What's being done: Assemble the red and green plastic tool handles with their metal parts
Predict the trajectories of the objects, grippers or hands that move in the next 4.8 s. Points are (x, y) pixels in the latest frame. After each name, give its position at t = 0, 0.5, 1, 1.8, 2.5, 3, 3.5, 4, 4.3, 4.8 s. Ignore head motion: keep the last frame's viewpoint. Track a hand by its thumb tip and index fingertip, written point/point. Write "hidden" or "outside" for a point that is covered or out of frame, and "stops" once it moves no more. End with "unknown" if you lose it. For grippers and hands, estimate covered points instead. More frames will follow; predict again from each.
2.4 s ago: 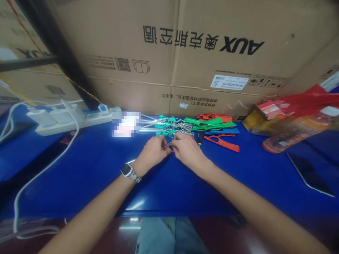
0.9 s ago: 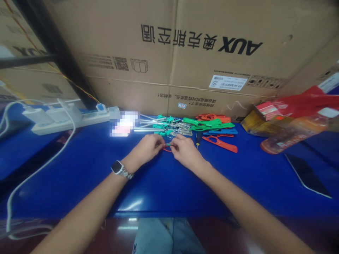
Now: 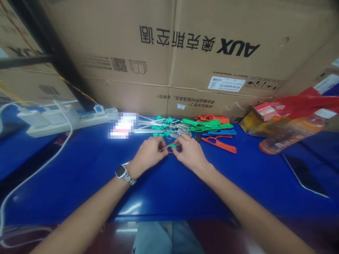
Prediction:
right hand: (173, 147)/(175, 146) (173, 149)/(171, 144) (173, 148)/(169, 148) (174, 147)/(170, 147) (174, 147)/(174, 147) (173, 148)/(167, 146) (174, 151)/(168, 148) (173, 148)/(170, 144) (172, 149)/(169, 145) (172, 150)/(172, 144)

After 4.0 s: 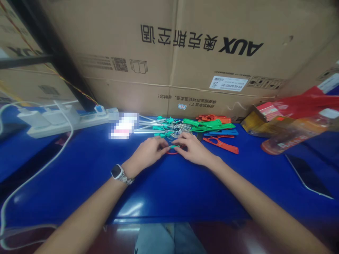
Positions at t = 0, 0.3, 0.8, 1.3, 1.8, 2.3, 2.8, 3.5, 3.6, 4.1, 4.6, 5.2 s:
silver metal tube: hidden hidden hidden (120, 156) (120, 156) hidden hidden (156, 149) (156, 148) (155, 148) (155, 150) (152, 150)
left hand: (170, 148)/(169, 149) (169, 148)/(168, 148) (165, 147)/(164, 148) (162, 145)/(166, 145) (159, 149)/(164, 151) (154, 152)/(167, 147) (155, 149)/(158, 148) (159, 148)/(163, 149) (159, 148)/(162, 149) (161, 150)/(163, 145) (154, 150)/(158, 150) (156, 153)/(160, 149)

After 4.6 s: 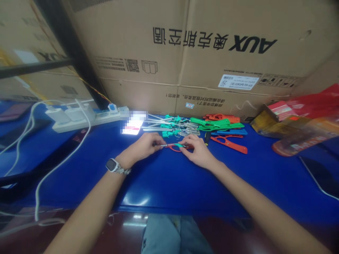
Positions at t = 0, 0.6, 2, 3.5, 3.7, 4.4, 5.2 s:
red plastic handle half (inner side up): (180, 148) (180, 148) (194, 145) (180, 148) (178, 148) (181, 149) (184, 147)
red plastic handle half (outer side up): (231, 145) (231, 145) (242, 147) (183, 142) (181, 144) (183, 145) (186, 143)
silver metal tube: (163, 146) (160, 146) (148, 147) (166, 145) (162, 145) (151, 146) (138, 148)
left hand: (163, 146)/(166, 147) (164, 149)/(168, 146) (193, 137)/(192, 140) (173, 137)/(172, 137) (164, 139)/(169, 140) (173, 146)/(173, 145) (181, 150)/(177, 144)
right hand: (180, 148)/(178, 146) (180, 148)/(178, 146) (220, 146)/(214, 143) (182, 148)/(180, 140) (181, 150)/(178, 143) (182, 151)/(177, 143) (184, 148)/(180, 142)

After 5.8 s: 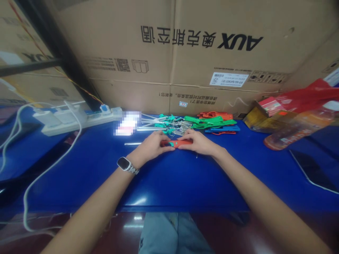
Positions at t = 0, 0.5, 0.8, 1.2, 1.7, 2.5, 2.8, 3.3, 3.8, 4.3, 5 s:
red plastic handle half (inner side up): (178, 146) (176, 145) (178, 145) (178, 134) (172, 145) (134, 150) (122, 152) (122, 153) (123, 151) (124, 151) (129, 151)
red plastic handle half (outer side up): (180, 143) (177, 142) (179, 142) (179, 132) (174, 145) (135, 149) (122, 150) (122, 151) (124, 150) (125, 149) (129, 149)
green trigger mechanism with wire: (172, 144) hidden hidden hidden (167, 135) hidden hidden hidden hidden hidden hidden
silver metal tube: (134, 144) (138, 136) (136, 135) (153, 112) (155, 104) (168, 120) (175, 126) (173, 128) (174, 129) (174, 132) (179, 132)
small green plastic collar: hidden hidden hidden hidden hidden (166, 130) (193, 120) (188, 123) (188, 123) (189, 125) (192, 127)
left hand: (175, 149)/(170, 144) (174, 145)/(173, 144) (173, 144)/(171, 143) (154, 118)/(147, 113) (165, 111)/(169, 122) (156, 131)/(153, 136) (162, 136)/(159, 139) (163, 137)/(160, 141) (164, 137)/(161, 141) (165, 139)/(161, 142) (168, 140)/(164, 142)
right hand: (179, 148)/(177, 142) (178, 149)/(181, 143) (178, 147)/(183, 147) (179, 138)/(186, 141) (168, 140)/(175, 148) (162, 131)/(163, 131) (195, 116)/(192, 117) (188, 119)/(189, 122) (188, 119)/(191, 122) (188, 122)/(193, 125) (188, 118)/(195, 129)

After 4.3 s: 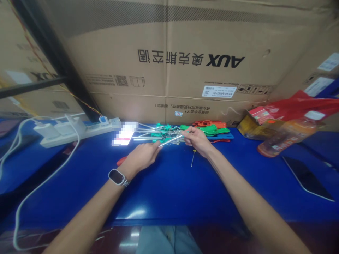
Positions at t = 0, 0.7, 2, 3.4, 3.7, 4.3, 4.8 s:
red plastic handle half (inner side up): (121, 162) (126, 161) (124, 160) (126, 157) (127, 158) (125, 158) (124, 158)
red plastic handle half (outer side up): (122, 160) (126, 159) (125, 158) (127, 155) (127, 156) (125, 156) (125, 156)
right hand: (182, 133)/(187, 135) (183, 128)/(190, 138) (184, 129)/(192, 138) (185, 129)/(194, 138) (185, 131)/(193, 140) (184, 132)/(192, 141) (180, 131)/(190, 142)

